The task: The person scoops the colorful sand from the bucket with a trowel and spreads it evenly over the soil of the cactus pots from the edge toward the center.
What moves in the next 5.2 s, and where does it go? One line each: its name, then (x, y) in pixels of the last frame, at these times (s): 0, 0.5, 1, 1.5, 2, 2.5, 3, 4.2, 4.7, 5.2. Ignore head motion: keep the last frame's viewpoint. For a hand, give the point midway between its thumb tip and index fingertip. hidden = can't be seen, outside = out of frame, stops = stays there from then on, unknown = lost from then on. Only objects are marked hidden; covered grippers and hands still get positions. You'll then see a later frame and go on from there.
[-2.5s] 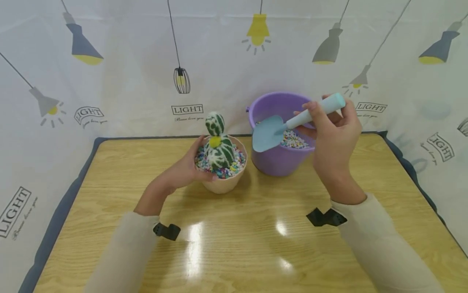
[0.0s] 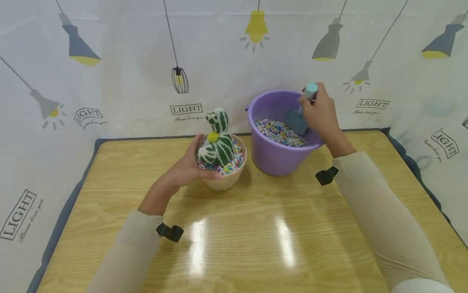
light blue plastic trowel: (301, 112) (299, 117) (301, 120) (300, 120) (300, 120) (300, 116) (307, 106) (313, 120) (310, 133) (307, 142)
right hand: (301, 97) (296, 101) (298, 101) (300, 99) (302, 99) (309, 95) (325, 89) (339, 107) (335, 121) (330, 129)

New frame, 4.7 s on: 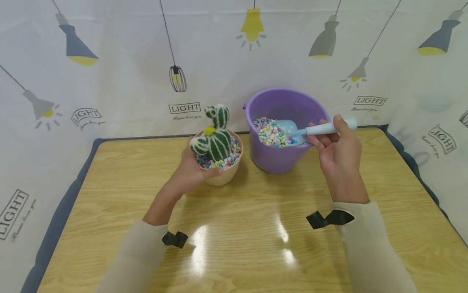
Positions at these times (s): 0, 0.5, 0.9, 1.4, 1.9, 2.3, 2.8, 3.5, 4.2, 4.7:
light blue plastic trowel: (307, 131) (304, 140) (297, 146) (284, 154) (276, 152) (273, 149) (269, 145) (267, 141) (263, 134) (257, 127)
right hand: (332, 118) (327, 127) (321, 132) (307, 139) (298, 138) (293, 134) (287, 130) (283, 127) (274, 121) (264, 118)

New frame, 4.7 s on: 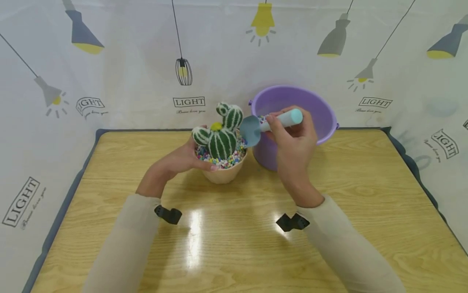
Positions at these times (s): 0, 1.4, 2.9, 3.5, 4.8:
light blue plastic trowel: (265, 125) (271, 123) (313, 88) (308, 107) (307, 114)
cactus in a peach-colored pot: (222, 150) (221, 150) (222, 142) (224, 137) (224, 136)
left hand: (214, 146) (213, 145) (219, 140) (219, 134) (219, 133)
right hand: (273, 116) (281, 108) (325, 66) (315, 83) (318, 101)

